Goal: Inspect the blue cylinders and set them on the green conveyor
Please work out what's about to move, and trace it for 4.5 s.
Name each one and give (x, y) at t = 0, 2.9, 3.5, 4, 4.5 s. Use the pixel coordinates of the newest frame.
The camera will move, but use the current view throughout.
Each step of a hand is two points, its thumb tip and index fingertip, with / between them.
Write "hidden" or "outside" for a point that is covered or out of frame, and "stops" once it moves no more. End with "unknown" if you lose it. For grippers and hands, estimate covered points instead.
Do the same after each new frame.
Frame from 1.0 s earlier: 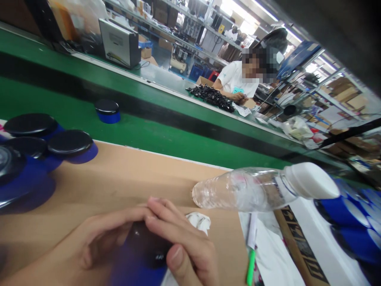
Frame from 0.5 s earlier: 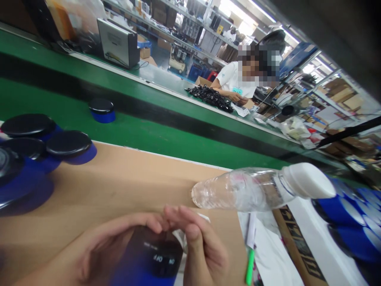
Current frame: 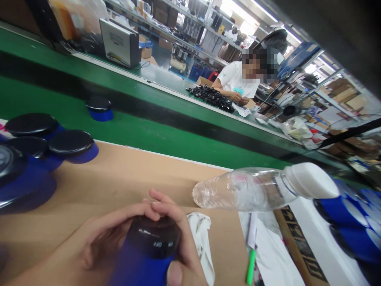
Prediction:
blue cylinder with black cap: (148, 253) (156, 242) (154, 242) (150, 223) (139, 228)
right hand: (166, 275)/(155, 207) (148, 220)/(154, 189) (134, 262)/(151, 193) (189, 228)/(170, 185) (175, 218)/(152, 190)

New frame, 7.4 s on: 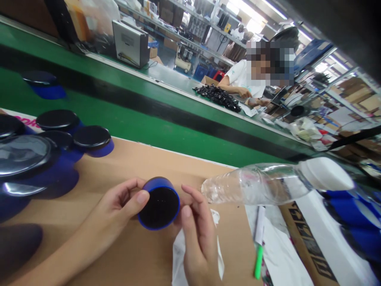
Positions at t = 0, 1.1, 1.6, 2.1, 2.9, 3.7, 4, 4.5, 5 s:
blue cylinder with black cap: (159, 203) (154, 146) (161, 122) stops
blue cylinder with black cap: (94, 141) (94, 141) (92, 142) (151, 198) (157, 229) (155, 222) (155, 218) (154, 220) (151, 234)
left hand: (158, 190)/(152, 199) (151, 202)/(144, 165) (134, 219)/(154, 206) (130, 208)/(107, 163) (134, 231)/(165, 200) (139, 220)/(156, 193) (136, 217)/(159, 190) (153, 216)/(167, 190) (154, 229)/(160, 200)
right hand: (183, 206)/(181, 188) (158, 145)/(171, 139) (92, 165)/(85, 124) (149, 189)/(163, 158) (182, 192)/(157, 187) (169, 218)/(161, 176) (175, 202)/(158, 177) (166, 207)/(150, 185) (162, 198)/(138, 186)

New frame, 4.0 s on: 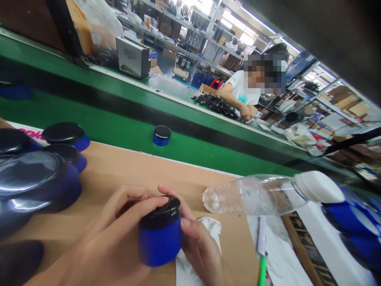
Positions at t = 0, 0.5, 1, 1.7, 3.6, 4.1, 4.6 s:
blue cylinder with black cap: (160, 232) (160, 233) (157, 249) (155, 253) hidden hidden (155, 278)
left hand: (142, 231)/(164, 203) (157, 229)/(171, 202) (159, 243)/(164, 213) (153, 237)/(170, 218) unknown
right hand: (179, 215)/(162, 189) (171, 220)/(154, 198) (168, 212)/(142, 198) (166, 210)/(149, 207) unknown

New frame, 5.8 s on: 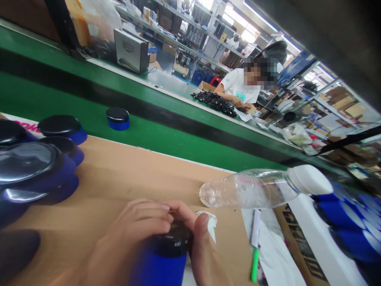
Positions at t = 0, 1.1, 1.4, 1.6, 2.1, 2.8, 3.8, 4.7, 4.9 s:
blue cylinder with black cap: (164, 256) (161, 237) (161, 245) (161, 239) (164, 228) (159, 226) (164, 226) (167, 249) (167, 245)
left hand: (153, 242)/(169, 229) (155, 233)/(168, 217) (155, 233)/(163, 216) (156, 227)/(167, 213) (148, 225)/(167, 200) (148, 221)/(162, 196) (154, 224)/(173, 203) (150, 257)/(167, 214) (150, 253)/(174, 217)
right hand: (196, 213)/(154, 212) (147, 263)/(157, 198) outside/(161, 199) (171, 233)/(162, 197) (149, 259)/(169, 198) (176, 232)/(172, 201) (172, 211)/(167, 197) (197, 221)/(191, 222) (213, 213)/(201, 231)

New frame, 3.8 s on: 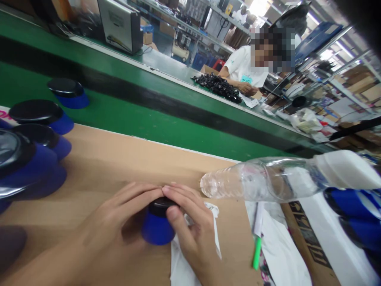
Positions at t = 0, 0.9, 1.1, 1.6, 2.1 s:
blue cylinder with black cap: (160, 221) (164, 243) (164, 240) (159, 227) (162, 235)
left hand: (151, 217)/(170, 196) (147, 250)/(164, 208) (147, 247)/(171, 211) (172, 236)/(176, 200) (148, 223)/(165, 204)
right hand: (168, 205)/(162, 191) (196, 216)/(189, 217) (215, 208)/(201, 226) (175, 204)/(161, 188) outside/(171, 177)

